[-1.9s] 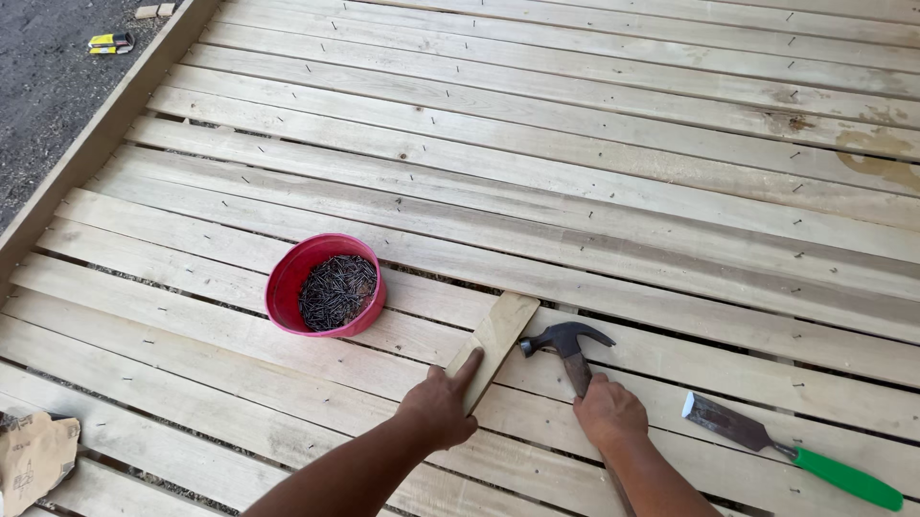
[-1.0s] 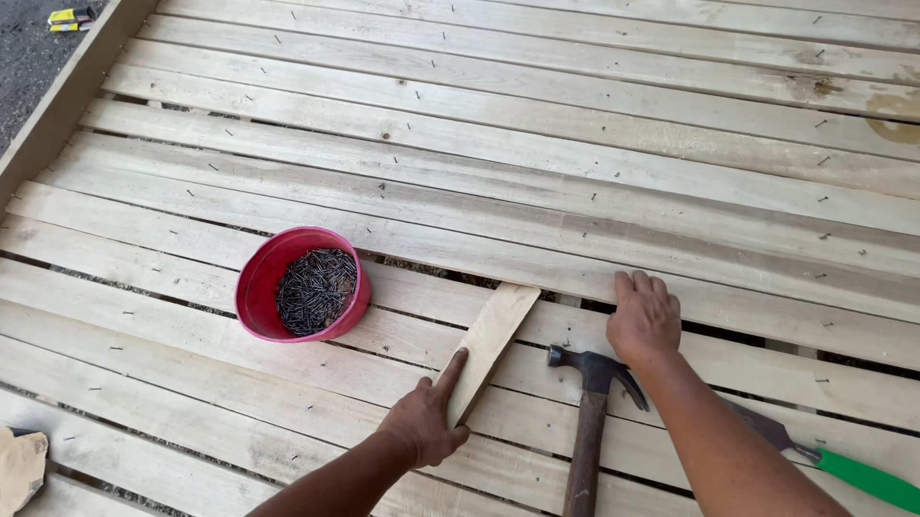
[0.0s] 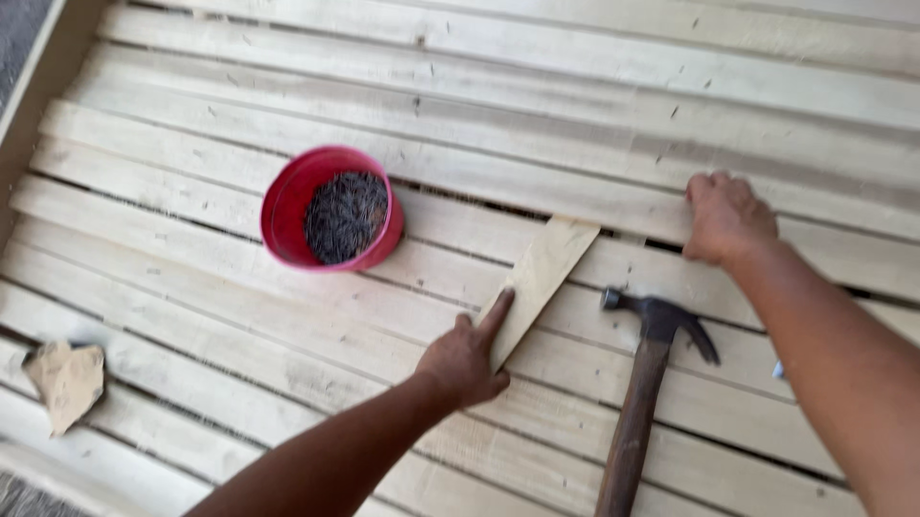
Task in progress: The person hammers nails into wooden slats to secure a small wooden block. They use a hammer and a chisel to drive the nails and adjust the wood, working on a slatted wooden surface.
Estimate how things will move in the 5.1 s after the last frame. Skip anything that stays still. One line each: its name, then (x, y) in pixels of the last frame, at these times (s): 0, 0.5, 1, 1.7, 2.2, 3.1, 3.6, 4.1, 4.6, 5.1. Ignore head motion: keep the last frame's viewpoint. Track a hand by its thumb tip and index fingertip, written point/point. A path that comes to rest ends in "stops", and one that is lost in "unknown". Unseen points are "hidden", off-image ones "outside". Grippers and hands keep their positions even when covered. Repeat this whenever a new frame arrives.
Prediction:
small wooden block: (535, 292) (549, 287) (483, 113) stops
long pale wooden slat: (618, 205) (647, 210) (634, 215) (634, 216) (640, 221) (638, 221) (633, 225) stops
left hand: (505, 382)/(505, 283) (487, 383)/(498, 278) (579, 232)/(592, 146) (581, 241)/(594, 177) (578, 244)/(590, 188) (576, 227)/(590, 189) (583, 214)/(591, 189) (581, 222)/(586, 199) (585, 213)/(588, 207) (585, 204)/(589, 197)
right hand: (687, 255)/(692, 197) (683, 255)/(695, 195) (682, 262)/(686, 202) (684, 267)/(684, 201) (677, 269)/(679, 210) (677, 266)/(681, 212) (674, 269)/(680, 213) (673, 267)/(676, 216) (662, 323)/(700, 332) (600, 402)/(624, 406)

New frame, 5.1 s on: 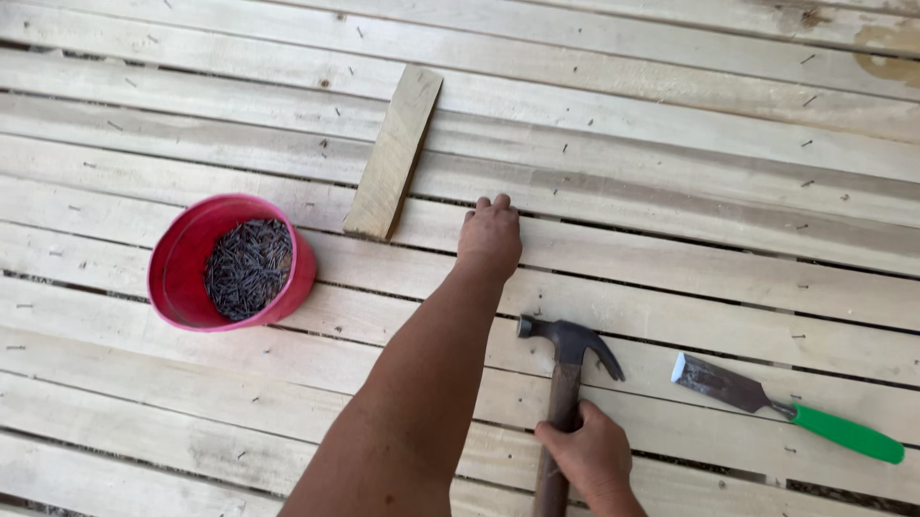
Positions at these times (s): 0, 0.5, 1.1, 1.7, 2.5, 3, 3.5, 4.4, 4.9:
claw hammer: (563, 388) (633, 303) (620, 288) (594, 296) (602, 282) (597, 283) (593, 292) (610, 313) (608, 308)
long dark-streaked wooden slat: (555, 192) (555, 192) (555, 192) (555, 192) (555, 192) (555, 192) (555, 192) (551, 208) (551, 211)
left hand: (506, 231)/(509, 224) (507, 238)/(510, 223) (508, 235)/(511, 222) (507, 239)/(512, 226) (501, 246)/(510, 220) (502, 254)/(508, 219) (502, 248)/(506, 231) (516, 254)/(513, 202) (515, 246)/(512, 200)
right hand: (537, 423)/(560, 423) (608, 325)/(616, 333) (595, 309)/(611, 318) (578, 317)/(601, 322) (590, 301)/(608, 309) (582, 305)/(601, 315) (578, 318)/(593, 324) (586, 361)/(591, 361) (582, 356)/(587, 359)

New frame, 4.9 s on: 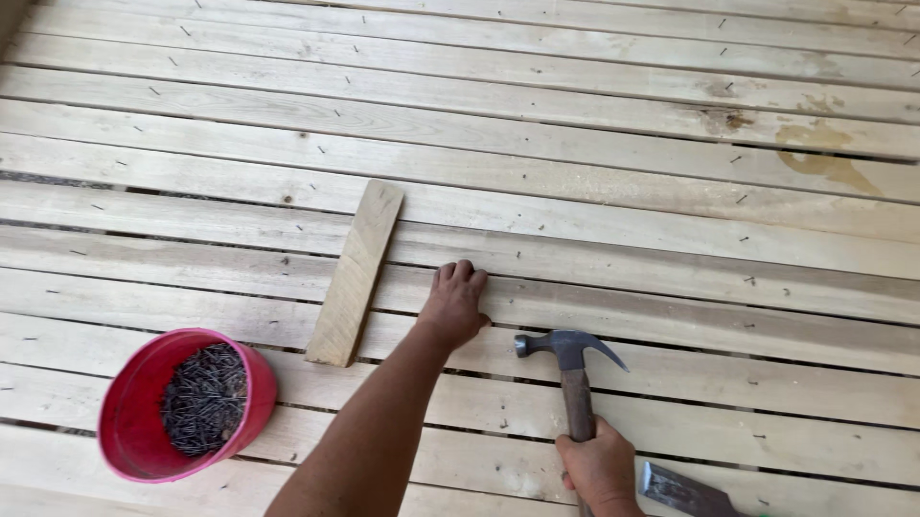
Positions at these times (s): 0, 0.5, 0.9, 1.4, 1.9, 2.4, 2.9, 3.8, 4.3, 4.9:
left hand: (489, 323)/(484, 278) (484, 316)/(485, 271) (491, 328)/(486, 277) (504, 325)/(494, 274) (510, 328)/(492, 276) (503, 337)/(487, 284) (501, 337)/(483, 284) (479, 332)/(482, 306) (483, 329)/(483, 300) (486, 328)/(479, 285)
right hand: (562, 437)/(568, 438) (567, 432)/(575, 430) (559, 443)/(587, 450) (525, 313)/(533, 313) (524, 312)/(535, 315) (521, 320)/(532, 322) (519, 322)/(528, 324) (527, 338)/(534, 324) (572, 401)/(591, 408) (514, 323)/(528, 327)

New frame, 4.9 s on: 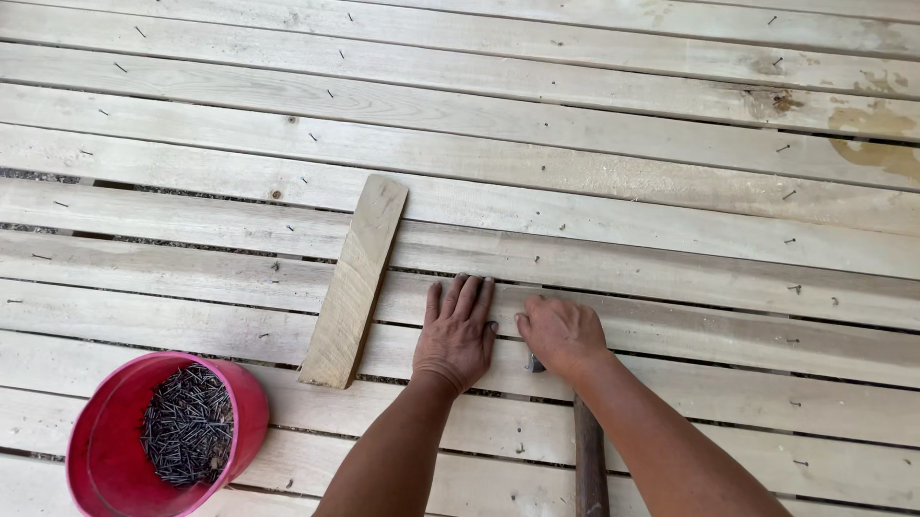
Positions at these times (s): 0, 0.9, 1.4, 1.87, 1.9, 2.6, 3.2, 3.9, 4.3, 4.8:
claw hammer: (586, 424) (586, 424) (586, 424) (585, 421) (588, 419) (573, 370) (595, 360) (565, 362) (569, 369) (572, 387)
left hand: (493, 324)/(485, 278) (492, 321)/(482, 278) (491, 321)/(481, 277) (488, 320)/(480, 276) (488, 320)/(480, 277) (489, 321)/(481, 277) (487, 322)/(478, 276) (487, 324)/(479, 277) (488, 327)/(481, 277) (488, 322)/(468, 269)
right hand: (522, 318)/(537, 321) (525, 318)/(535, 330) (565, 343)/(581, 334) (565, 463)/(580, 461) (564, 461)/(570, 456) (560, 390)/(582, 388) (572, 383)/(602, 357) (551, 383)/(576, 380) (554, 393)/(572, 392) (556, 275)/(569, 284)

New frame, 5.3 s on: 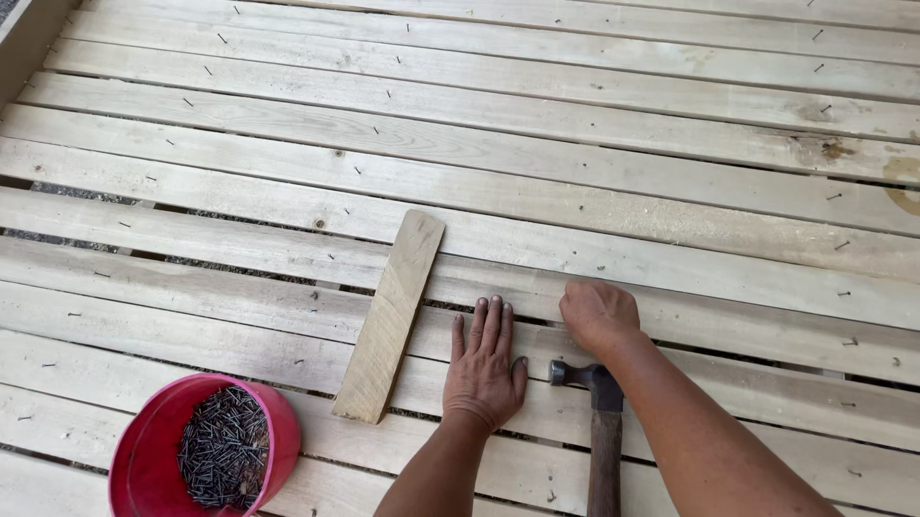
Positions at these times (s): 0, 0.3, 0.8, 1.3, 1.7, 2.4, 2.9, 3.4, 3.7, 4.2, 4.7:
claw hammer: (605, 431) (605, 431) (605, 431) (605, 431) (605, 431) (605, 431) (617, 410) (618, 374) (624, 372) (621, 367) (608, 351)
right hand: (571, 295)/(575, 306) (567, 307)/(576, 316) (568, 300)/(576, 309) (567, 305)/(573, 315) (586, 327)/(594, 330) (600, 440)/(643, 466) (595, 444)/(600, 428) (599, 407)/(621, 395) (604, 405)/(629, 391) (603, 393)/(624, 389) (591, 377)/(617, 368)

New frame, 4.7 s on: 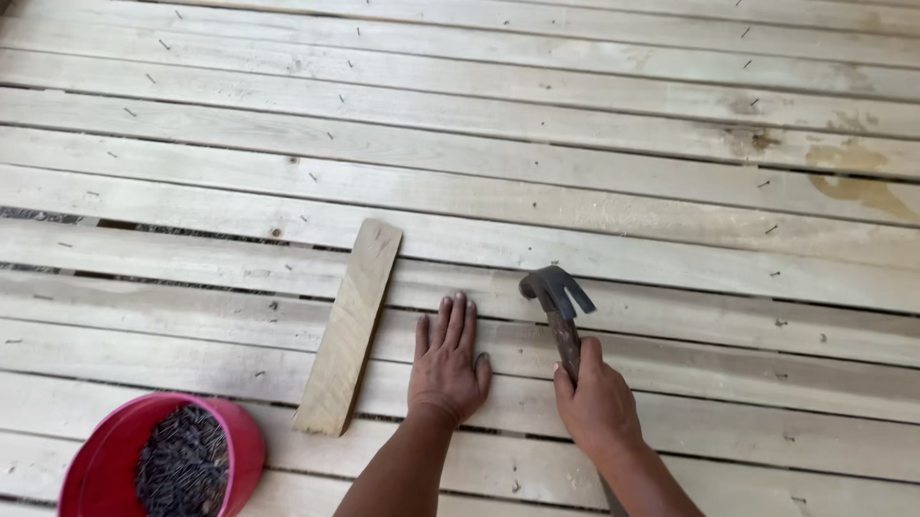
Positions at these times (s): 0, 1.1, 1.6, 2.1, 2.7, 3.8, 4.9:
claw hammer: (566, 342) (560, 343) (581, 427) (577, 422) (578, 417) outside outside
green-handled chisel: hidden hidden outside outside outside outside (776, 348)
left hand: (483, 355)/(467, 300) (488, 355)/(472, 299) (486, 342)/(472, 289) (483, 334)/(463, 287) (480, 423)/(460, 369) (679, 430)/(695, 396) (761, 337)/(757, 278)
right hand: (558, 367)/(582, 356) (555, 362)/(578, 347) (569, 455)/(596, 442) (566, 431)/(589, 426) (562, 399)/(585, 393) (528, 474)/(534, 470) (545, 498)/outside

